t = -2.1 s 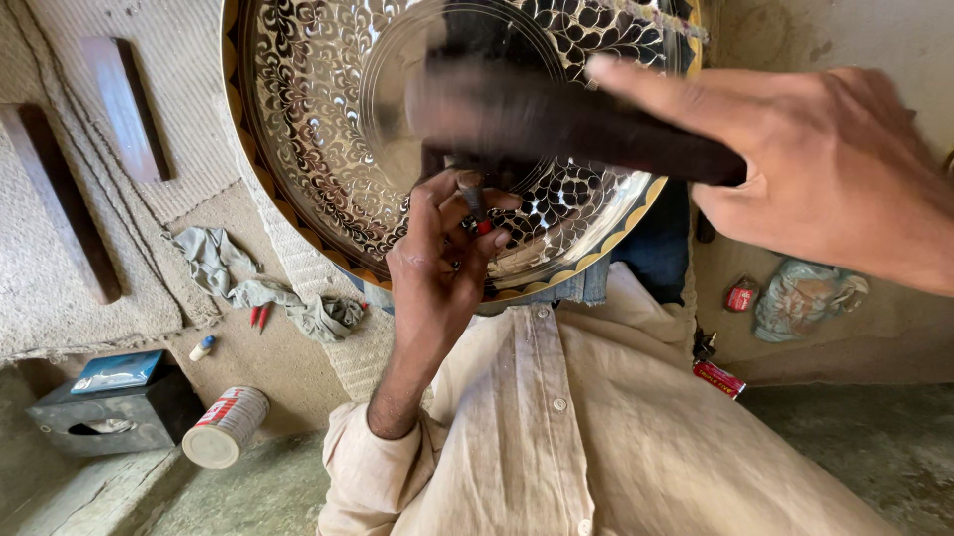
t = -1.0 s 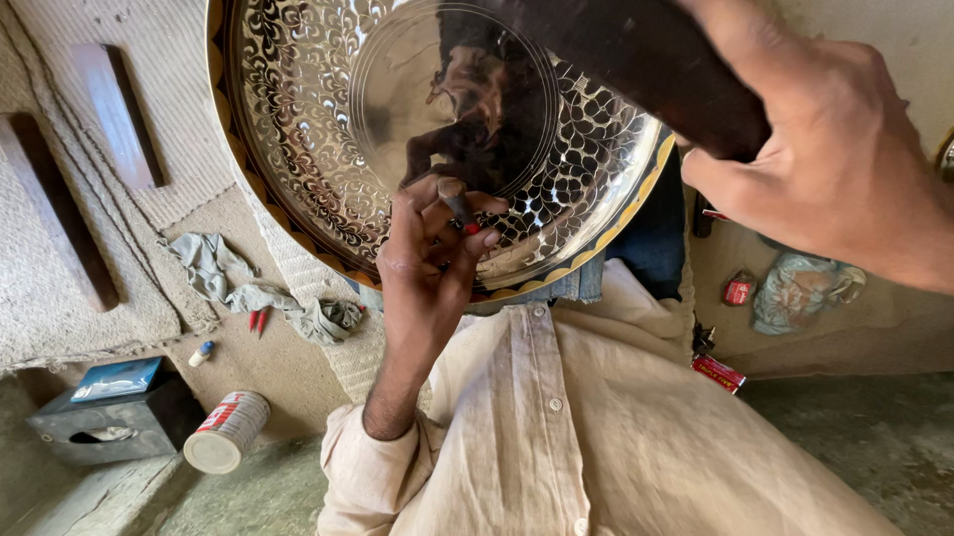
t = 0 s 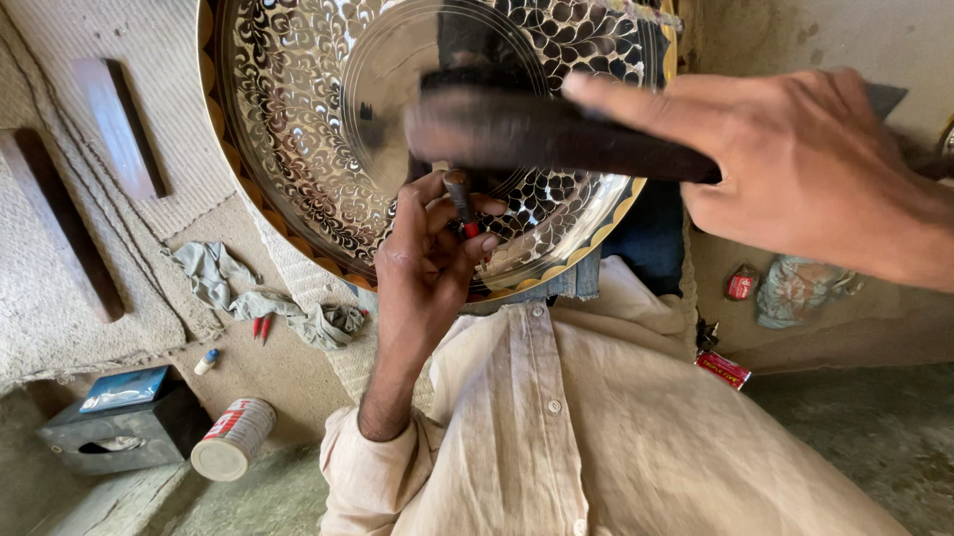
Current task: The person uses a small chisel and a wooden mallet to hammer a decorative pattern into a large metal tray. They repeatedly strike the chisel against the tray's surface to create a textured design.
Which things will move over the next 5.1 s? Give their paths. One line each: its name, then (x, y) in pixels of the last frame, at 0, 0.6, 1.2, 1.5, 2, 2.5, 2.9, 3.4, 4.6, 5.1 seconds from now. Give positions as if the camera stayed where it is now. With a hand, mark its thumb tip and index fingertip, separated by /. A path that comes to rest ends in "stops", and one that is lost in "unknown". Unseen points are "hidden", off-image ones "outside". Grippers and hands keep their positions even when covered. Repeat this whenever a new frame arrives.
dark wooden mallet: (641, 144) (639, 145) (636, 141) (641, 85) (638, 128) (732, 87) (654, 159) (636, 125) (635, 127) (657, 92)
right hand: (694, 164)/(592, 94) (697, 162)/(597, 100) (679, 158)/(589, 93) (683, 140)/outside (716, 144)/(603, 67) (724, 133)/(685, 75) (687, 171)/(607, 115) (685, 165)/(635, 51) (693, 165)/(620, 71) (700, 151)/(588, 99)

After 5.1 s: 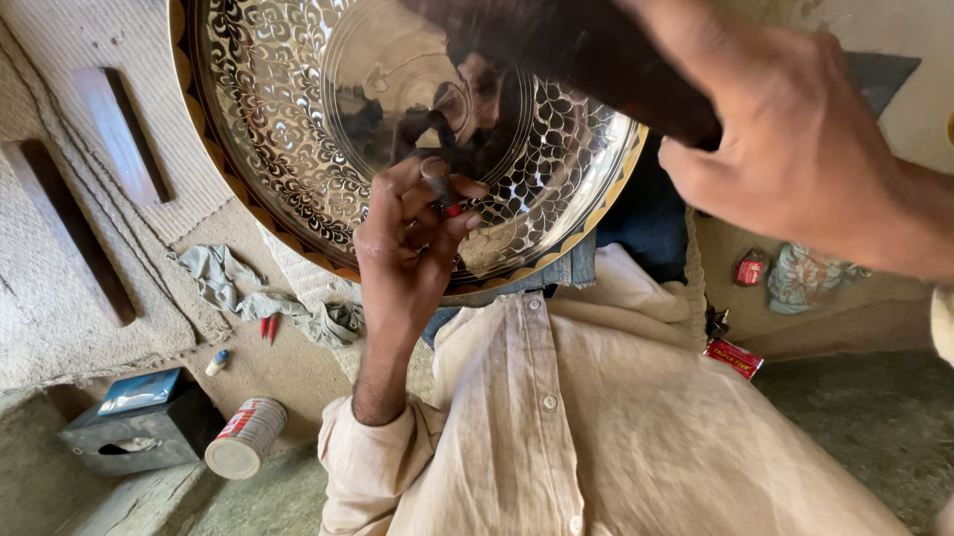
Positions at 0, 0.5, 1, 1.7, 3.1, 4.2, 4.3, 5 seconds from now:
dark wooden mallet: (634, 71) (696, 63) (627, 137) (630, 125) (633, 115) (658, 155) (656, 119) (658, 153)
small chisel with red band: (447, 198) (449, 200) (450, 201) (453, 204) (459, 203) stops
left hand: (465, 215)/(440, 164) (473, 222)/(441, 167) (472, 224)/(441, 167) (472, 227)/(447, 172) (476, 231)/(451, 173) (483, 227)/(464, 173) stops
right hand: (686, 131)/(561, 83) (668, 127)/(607, 42) (671, 149)/(571, 82) (696, 160)/(580, 52) (694, 126)/(599, 54) (719, 178)/(627, 112) (687, 181)/(639, 38) (729, 175)/(634, 114)

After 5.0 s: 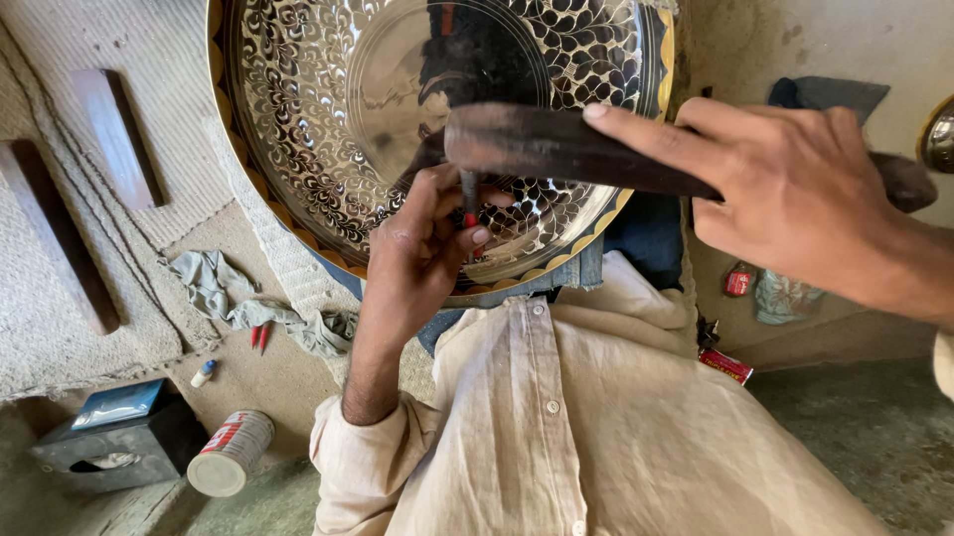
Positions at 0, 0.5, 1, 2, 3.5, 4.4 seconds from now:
dark wooden mallet: (656, 164) (653, 168) (786, 148) (782, 110) (743, 252) (721, 222)
small chisel with red band: (470, 205) (469, 209) (468, 164) (487, 166) (547, 249) (544, 234)
left hand: (483, 226)/(473, 169) (481, 226)/(463, 176) (490, 172)/(458, 127) (508, 188)/(476, 148) (527, 270)/(577, 229) (537, 263)/(574, 207)
right hand: (722, 186)/(634, 126) (698, 184)/(615, 125) (648, 197)/(713, 154) (702, 190)/(805, 83) (677, 291)/(722, 253) (694, 268)/(763, 199)

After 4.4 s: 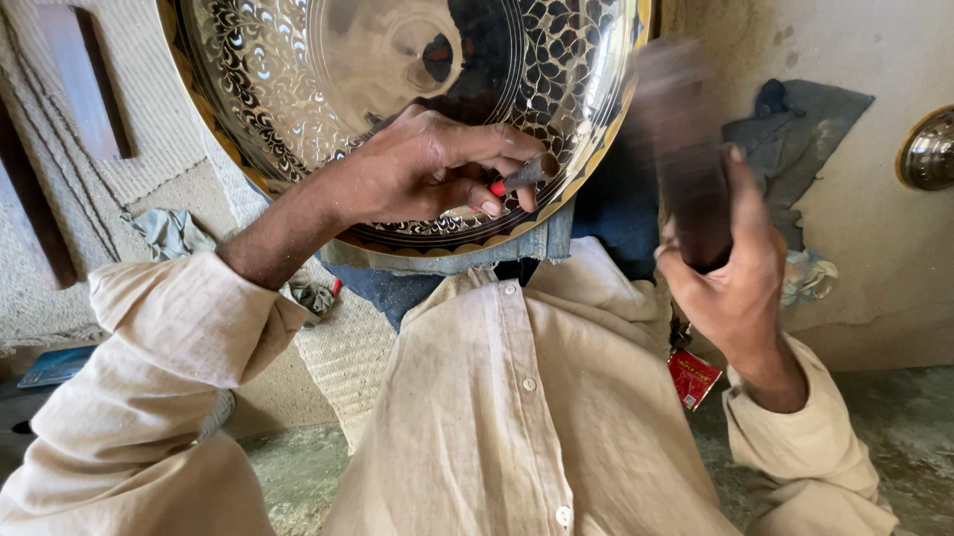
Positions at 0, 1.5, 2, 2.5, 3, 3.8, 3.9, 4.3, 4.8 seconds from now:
dark wooden mallet: (693, 186) (637, 202) (821, 207) (643, 167) (677, 115) (655, 124) (660, 115) (651, 132) (653, 113)
small chisel with red band: (514, 180) (516, 188) (511, 176) (508, 164) (508, 162) (508, 166) (509, 166) (509, 166) (482, 133)
left hand: (505, 214)/(546, 150) (508, 211)/(548, 175) (505, 209)/(541, 147) (505, 198)/(522, 129) (510, 196)/(527, 129) (508, 199)/(528, 128) (507, 197)/(529, 133) (503, 195)/(531, 128) (491, 164)/(479, 90)
right hand: (665, 239)/(736, 154) (658, 249)/(695, 164) (712, 220)/(904, 168) (681, 221)/(682, 142) (661, 190)/(706, 80) (660, 188)/(697, 88) (655, 175)/(662, 110) (664, 185)/(680, 93) (671, 179)/(696, 80)

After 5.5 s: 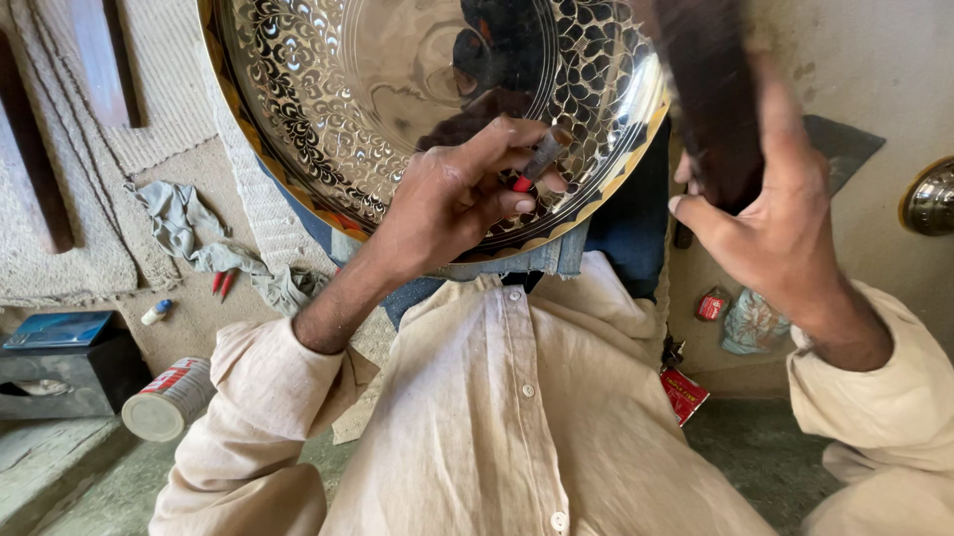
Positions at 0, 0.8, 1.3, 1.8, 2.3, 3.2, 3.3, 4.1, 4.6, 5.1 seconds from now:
dark wooden mallet: (715, 104) (651, 126) (699, 77) (645, 115) (698, 68) (766, 223) (789, 243) (857, 391) (725, 263) (875, 337)
small chisel with red band: (534, 170) (511, 153) (514, 151) (514, 153) (520, 154) (555, 226) (555, 233) (556, 247) (565, 227) (565, 239)
left hand: (530, 196)/(544, 128) (515, 184)/(507, 110) (515, 183)/(508, 112) (518, 178)/(512, 112) (521, 185)/(519, 116) (538, 255)/(593, 200) (531, 256)/(599, 210) (530, 273)/(602, 237) (539, 263)/(599, 213) (539, 270)/(607, 229)
right hand: (674, 185)/(704, 74) (704, 150)/(651, 64) (686, 154)/(674, 39) (715, 143)/(660, 60) (689, 149)/(690, 24) (666, 271)/(752, 228) (681, 281)/(762, 249) (737, 330)/(913, 379) (689, 310)/(764, 260) (734, 306)/(925, 322)

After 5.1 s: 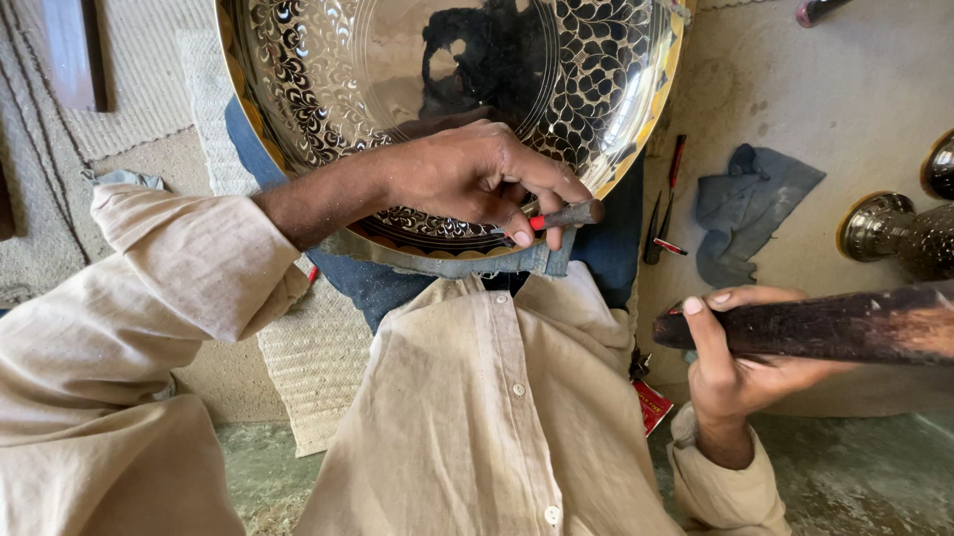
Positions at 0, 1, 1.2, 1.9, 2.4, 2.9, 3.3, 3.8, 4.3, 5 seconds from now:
dark wooden mallet: (827, 328) (683, 238) (682, 236) (758, 218) (671, 242) (723, 244) (805, 279) (836, 242) (756, 162) (670, 188)
small chisel with red band: (556, 219) (555, 216) (555, 217) (556, 219) (554, 222) (554, 175) (553, 210) (558, 195) stops
left hand: (529, 248)/(595, 210) (530, 245)/(596, 201) (530, 248)/(595, 204) (527, 244)/(591, 210) (532, 245)/(593, 208) (547, 215)/(599, 136) (530, 235)/(591, 193) (541, 227)/(593, 169) stops
right hand: (702, 304)/(868, 311) (704, 276)/(729, 214) (705, 278)/(729, 212) (681, 278)/(763, 199) (696, 281)/(710, 213) (617, 251)/(697, 232) (696, 278)/(848, 278) (699, 264)/(853, 241) (677, 255)/(752, 159) (676, 247)/(718, 161)

